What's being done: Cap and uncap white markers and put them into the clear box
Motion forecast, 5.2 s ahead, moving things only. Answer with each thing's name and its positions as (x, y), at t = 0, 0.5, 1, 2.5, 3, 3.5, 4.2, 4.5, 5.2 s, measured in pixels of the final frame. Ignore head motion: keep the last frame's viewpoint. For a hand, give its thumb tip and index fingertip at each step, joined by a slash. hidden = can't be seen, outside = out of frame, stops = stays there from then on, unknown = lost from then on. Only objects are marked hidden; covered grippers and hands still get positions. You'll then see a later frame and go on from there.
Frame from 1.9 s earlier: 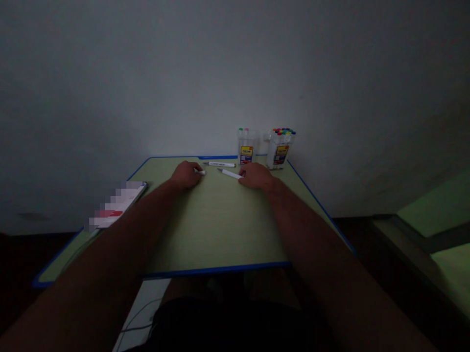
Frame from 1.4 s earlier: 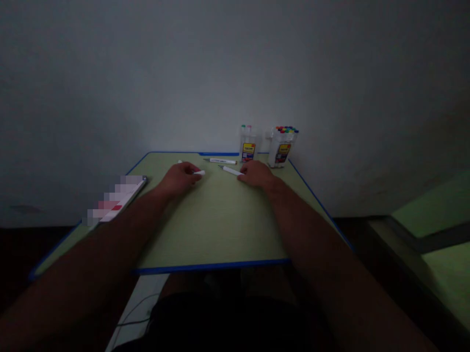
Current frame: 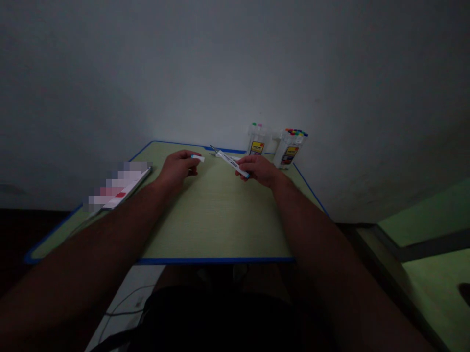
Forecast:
white marker with light blue end: (232, 163) (234, 164) (234, 165) (227, 170) (217, 169) (202, 172) (209, 169) (209, 164) (210, 163)
white cap with light blue top: (198, 158) (197, 157) (195, 156) (203, 161) (199, 150) (217, 149) (231, 162) stops
left hand: (201, 162)/(200, 158) (199, 162)/(198, 156) (196, 160)/(196, 155) (205, 164)/(206, 160) (215, 167)/(213, 163) (212, 162)/(214, 164) (207, 169)/(205, 164) (202, 166)/(199, 160) (206, 168)/(202, 160)
right hand: (237, 169)/(235, 166) (240, 168)/(238, 167) (240, 168)/(238, 167) (234, 173)/(231, 172) (222, 178)/(220, 171) (232, 157)/(235, 160) (231, 162)/(233, 160) (232, 162)/(235, 161) (236, 161)/(238, 160)

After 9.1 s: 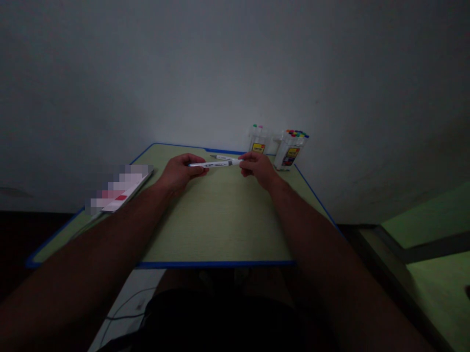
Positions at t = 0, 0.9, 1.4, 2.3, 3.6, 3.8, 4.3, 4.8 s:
white marker with light blue end: (211, 164) (211, 168) (212, 170) (214, 169) (222, 163) (224, 164) (247, 142) (280, 119)
white cap with light blue top: (238, 162) (234, 165) (232, 168) (234, 166) (244, 156) (246, 154) (269, 133) (304, 106)
left hand: (207, 170)/(203, 163) (209, 175)/(206, 167) (210, 175)/(208, 171) (212, 175)/(209, 171) (209, 173)/(208, 167) (210, 174)/(210, 169) (213, 178)/(214, 172) (215, 180)/(215, 176)
right hand: (238, 164)/(240, 160) (236, 165)/(237, 163) (233, 167)/(238, 166) (235, 165)/(239, 164) (247, 157)/(248, 153) (246, 155)/(249, 152) (270, 131)/(274, 131) (306, 105)/(310, 102)

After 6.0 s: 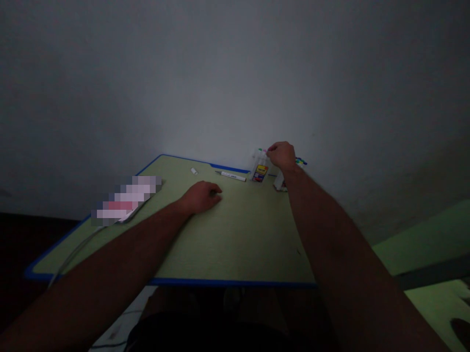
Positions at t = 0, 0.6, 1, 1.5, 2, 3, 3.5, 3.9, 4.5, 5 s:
white marker with brown end: (232, 176) (232, 176) (232, 176) (232, 176) (232, 176) (228, 177) (229, 184) (234, 188) stops
white cap with brown top: (194, 171) (194, 171) (194, 171) (194, 171) (194, 171) (194, 171) (200, 178) (204, 184) (211, 192) (240, 213)
left hand: (221, 197)/(220, 193) (221, 197)/(221, 194) (221, 197)/(220, 194) (221, 197)/(220, 194) (220, 197)/(219, 193) (214, 192)/(212, 191) (196, 182)/(197, 173) (194, 180)/(197, 170) (204, 191)/(207, 193) (231, 204)/(233, 199)
right hand: (269, 153)/(268, 151) (270, 154)/(269, 150) (271, 153)/(269, 149) (274, 149)/(271, 148) (244, 169)/(239, 171) (228, 186)/(233, 177) (236, 189)/(235, 189) (238, 194)/(237, 191) stops

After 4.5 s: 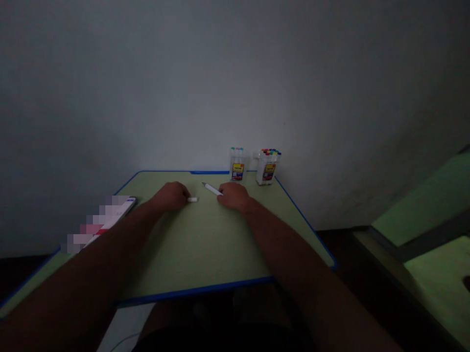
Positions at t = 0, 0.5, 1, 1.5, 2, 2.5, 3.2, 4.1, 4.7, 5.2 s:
white marker with brown end: (215, 191) (216, 191) (216, 191) (211, 185) (208, 187) stops
white cap with brown top: (192, 199) (222, 215) (207, 207) (182, 189) (178, 186) (178, 185) (179, 184) (178, 182) (181, 183) (182, 184)
left hand: (185, 200)/(190, 201) (211, 209)/(214, 202) (209, 209)/(212, 206) (182, 188)/(181, 184) (178, 185)/(174, 181) (177, 184)/(173, 181) (177, 184)/(173, 180) (177, 182)/(174, 181) (179, 182)/(176, 181) (180, 183)/(177, 182)
right hand: (220, 196)/(220, 195) (219, 196)/(221, 194) (218, 197)/(221, 192) (218, 189)/(218, 188) (216, 190)/(216, 188) stops

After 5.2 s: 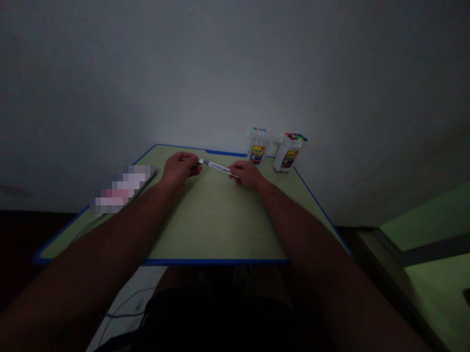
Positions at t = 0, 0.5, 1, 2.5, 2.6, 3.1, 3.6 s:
white marker with brown end: (222, 168) (221, 169) (219, 166) (221, 163) (221, 163) (210, 164) (208, 168)
white cap with brown top: (200, 160) (202, 162) (201, 163) (202, 163) (201, 162) (193, 149) (199, 143)
left hand: (198, 159)/(195, 158) (200, 160)/(197, 159) (202, 162)/(198, 160) (203, 162)/(199, 161) (203, 162)/(199, 160) (210, 163)/(207, 162) (210, 162)/(208, 161)
right hand: (230, 171)/(228, 173) (230, 171)/(228, 173) (229, 168)/(232, 167) (235, 163)/(238, 159) (234, 166)/(237, 161) (222, 177)/(226, 174) (225, 169)/(230, 170)

